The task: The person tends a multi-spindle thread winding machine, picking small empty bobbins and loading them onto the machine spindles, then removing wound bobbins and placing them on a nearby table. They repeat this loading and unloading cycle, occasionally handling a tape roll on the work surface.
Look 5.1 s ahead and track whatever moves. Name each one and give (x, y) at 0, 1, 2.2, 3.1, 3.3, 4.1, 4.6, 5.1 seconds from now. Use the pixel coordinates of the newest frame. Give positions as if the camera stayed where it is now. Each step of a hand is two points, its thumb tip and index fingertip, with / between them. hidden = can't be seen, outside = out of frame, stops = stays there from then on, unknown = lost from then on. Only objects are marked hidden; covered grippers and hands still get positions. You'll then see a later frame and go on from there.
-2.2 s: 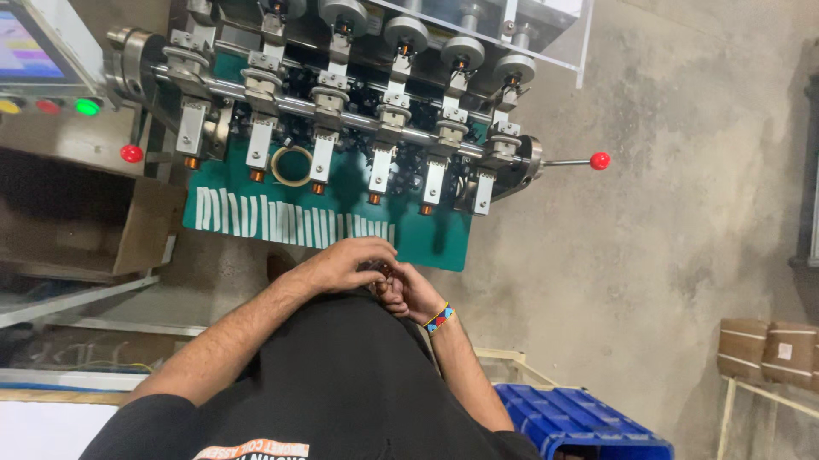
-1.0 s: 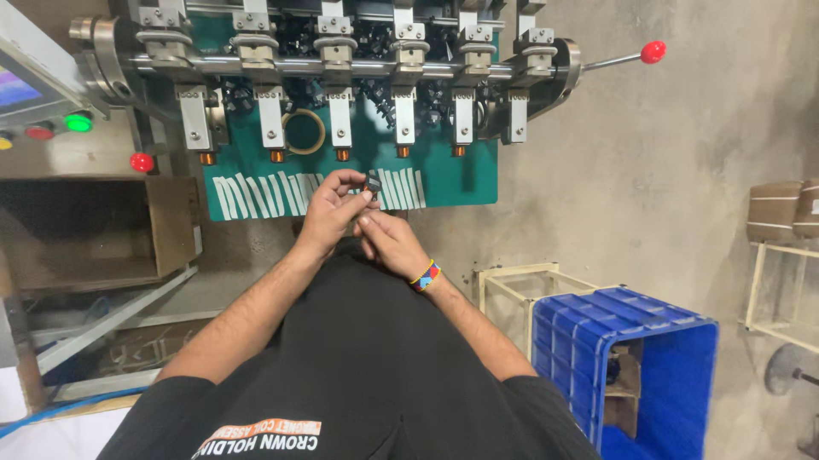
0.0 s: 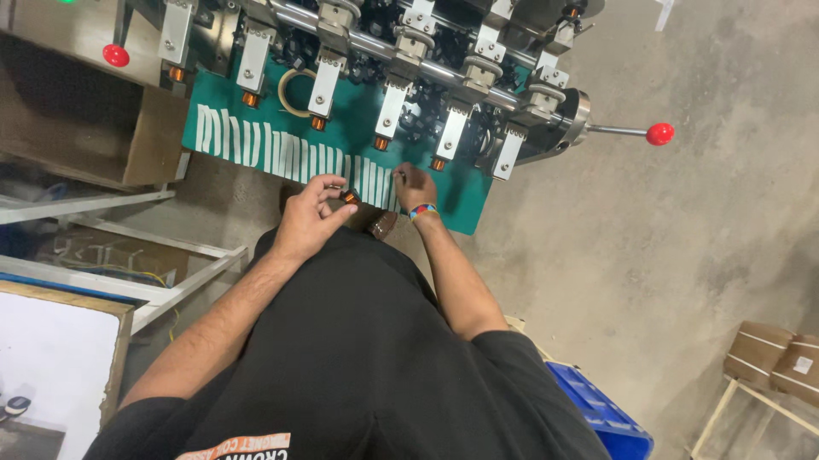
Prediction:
small copper-wound black bobbin: (349, 197) (333, 166) (376, 209) (434, 196) stops
small copper-wound black bobbin: (439, 164) (439, 164) (439, 164) (439, 164) (435, 169) (309, 161) (357, 170) (351, 183)
white tape strip: (386, 188) (343, 178) (377, 210) hidden hidden hidden hidden hidden
left hand: (350, 209)/(339, 180) (319, 167)/(330, 155) (371, 211)/(377, 173) (407, 192)/(412, 191) (390, 212)/(395, 207) (316, 181)/(329, 151) (355, 182)/(359, 161) (352, 196)/(342, 173)
right hand: (389, 167)/(390, 163) (342, 198)/(345, 199) (372, 218)/(376, 199) (445, 179)/(437, 166) (443, 161)/(423, 168) (332, 202)/(334, 205) (345, 201)/(334, 214) (403, 187)/(409, 171)

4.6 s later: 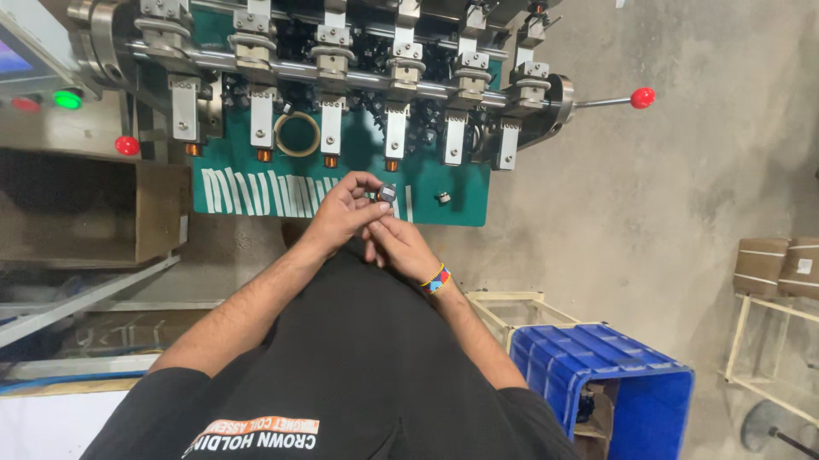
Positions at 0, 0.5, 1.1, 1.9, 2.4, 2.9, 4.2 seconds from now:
small copper-wound black bobbin: (385, 194) (379, 207) (397, 207) (325, 194) (336, 209) (379, 212) (436, 231)
white tape strip: (408, 202) (408, 202) (400, 229) (366, 204) (355, 227) (377, 216) (432, 229)
left hand: (380, 205)/(378, 185) (378, 218)/(364, 200) (393, 220)/(390, 187) (334, 212)/(328, 181) (339, 227)/(343, 205) (366, 219)/(374, 206) (417, 218)/(402, 198)
right hand: (375, 225)/(367, 239) (415, 197)/(416, 181) (403, 218)/(400, 208) (372, 231)/(367, 238) (361, 246)/(359, 251) (396, 225)/(396, 223) (432, 232)/(437, 224)

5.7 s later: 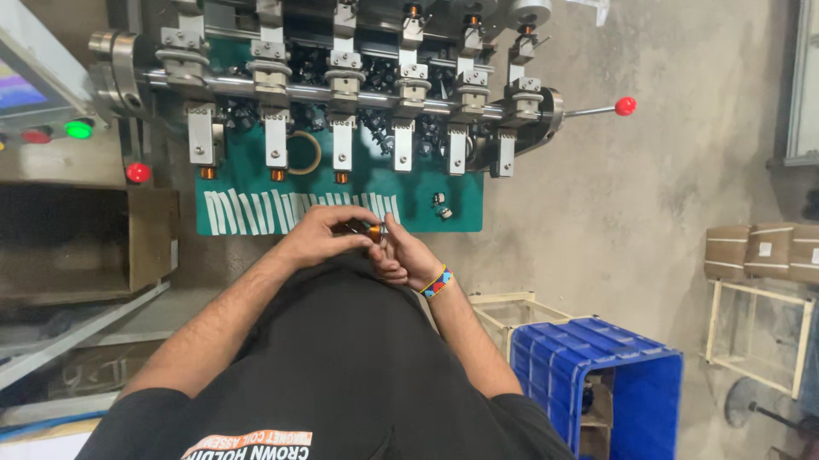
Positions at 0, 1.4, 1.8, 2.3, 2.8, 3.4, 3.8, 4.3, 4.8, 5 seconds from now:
small copper-wound black bobbin: (376, 230) (385, 219) (373, 217) (367, 211) (388, 224) (407, 225) (417, 234) (442, 199) stops
small copper-wound black bobbin: (342, 176) (342, 176) (342, 176) (342, 176) (342, 176) (342, 176) (342, 176) (342, 176) (341, 178) (339, 225)
white tape strip: (395, 207) (395, 207) (384, 236) (377, 221) (383, 229) (407, 228) (416, 234) hidden hidden hidden
left hand: (364, 239)/(375, 219) (387, 229)/(376, 214) (381, 229)/(370, 202) (371, 222)/(371, 198) (377, 228)/(387, 222) (409, 238)/(411, 191) (405, 224)/(388, 203) (384, 178)/(386, 173) (324, 223)/(324, 213) (330, 238)/(335, 217)
right hand: (391, 217)/(379, 254) (398, 203)/(397, 190) (392, 222)/(390, 217) (386, 239)/(382, 237) (401, 222)/(402, 214) (418, 222)/(415, 213) (420, 238)/(422, 226) (429, 209)/(440, 198) (342, 170)/(329, 184) (348, 210)/(344, 236)

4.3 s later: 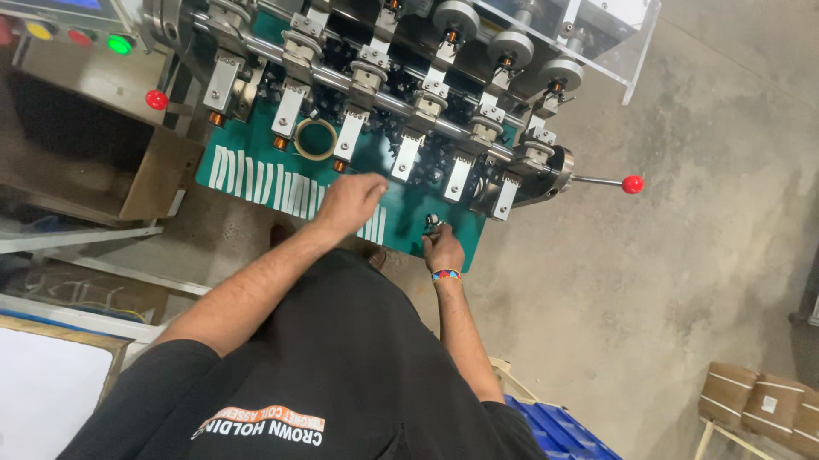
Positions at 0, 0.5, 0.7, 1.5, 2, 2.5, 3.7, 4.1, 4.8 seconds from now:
small copper-wound black bobbin: (339, 165) (335, 169) (315, 211) (385, 235) (370, 208) (340, 222) (372, 221) (392, 238) (398, 247)
white tape strip: (381, 226) (381, 226) (381, 226) (381, 226) (381, 226) (381, 226) (368, 231) (394, 233) (399, 248)
left hand: (377, 183)/(382, 181) (304, 207)/(309, 198) (300, 219)/(312, 200) (372, 242)/(383, 226) (365, 219)/(360, 205) (340, 235)/(333, 212) (360, 221)/(374, 220) (384, 249)/(402, 206) (357, 202)/(346, 177)
right hand: (418, 234)/(433, 227) (341, 164)/(325, 174) (332, 202)/(319, 226) (407, 226)/(402, 233) (362, 253)/(354, 255) (376, 208)/(378, 205) (386, 227)/(388, 222) (410, 234)/(410, 225) (396, 248)/(402, 238)

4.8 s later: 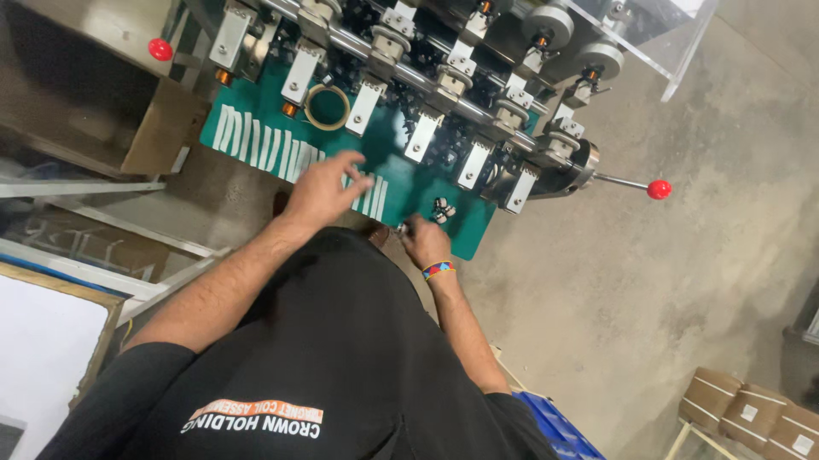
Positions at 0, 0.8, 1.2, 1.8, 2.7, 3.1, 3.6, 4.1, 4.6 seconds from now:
small copper-wound black bobbin: (290, 110) (282, 109) (264, 165) (360, 198) (353, 182) (322, 178) (333, 177) (360, 186) (388, 212)
white tape strip: (375, 197) (375, 197) (375, 197) (375, 197) (375, 197) (375, 197) (357, 210) (368, 204) (391, 210)
left hand: (365, 179)/(357, 152) (275, 169)/(282, 167) (270, 177)/(289, 156) (353, 207)/(367, 186) (352, 195)/(344, 175) (330, 198)/(329, 170) (335, 196)/(350, 174) (348, 190)/(363, 184) (379, 225)/(400, 187)
right hand: (401, 229)/(408, 219) (302, 111)/(289, 116) (311, 162)/(297, 194) (379, 199)/(380, 199) (384, 192)/(389, 180) (362, 191)/(364, 186) (348, 202)/(356, 192) (374, 206)/(370, 207) (411, 208)/(410, 198)

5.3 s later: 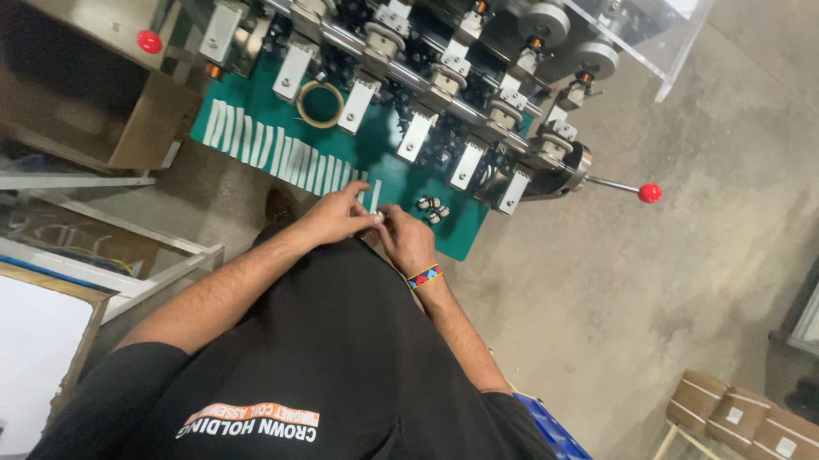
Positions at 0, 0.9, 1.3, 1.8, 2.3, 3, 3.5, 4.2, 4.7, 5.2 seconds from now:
small copper-wound black bobbin: (215, 70) (215, 70) (212, 104) (304, 153) (375, 203) (334, 165) (307, 178) (336, 187) (372, 198) (408, 233)
white tape strip: (376, 194) (376, 194) (376, 194) (376, 194) (376, 194) (376, 194) (376, 194) (346, 220) (365, 203) (399, 227)
left hand: (377, 213)/(368, 176) (234, 134)/(242, 127) (189, 121)/(191, 99) (302, 165)/(313, 144) (363, 208)/(375, 191) (333, 178)/(324, 160) (312, 194)/(306, 167) (330, 197)/(342, 175) (357, 194)/(368, 192) (397, 243)/(413, 204)
right hand: (381, 222)/(385, 209) (237, 93)/(246, 93) (235, 94)/(223, 117) (338, 169)/(314, 195) (395, 192)/(387, 203) (373, 205)/(380, 189) (372, 177)/(371, 175) (345, 198)/(356, 187) (385, 206)/(386, 202) (416, 229)/(416, 221)

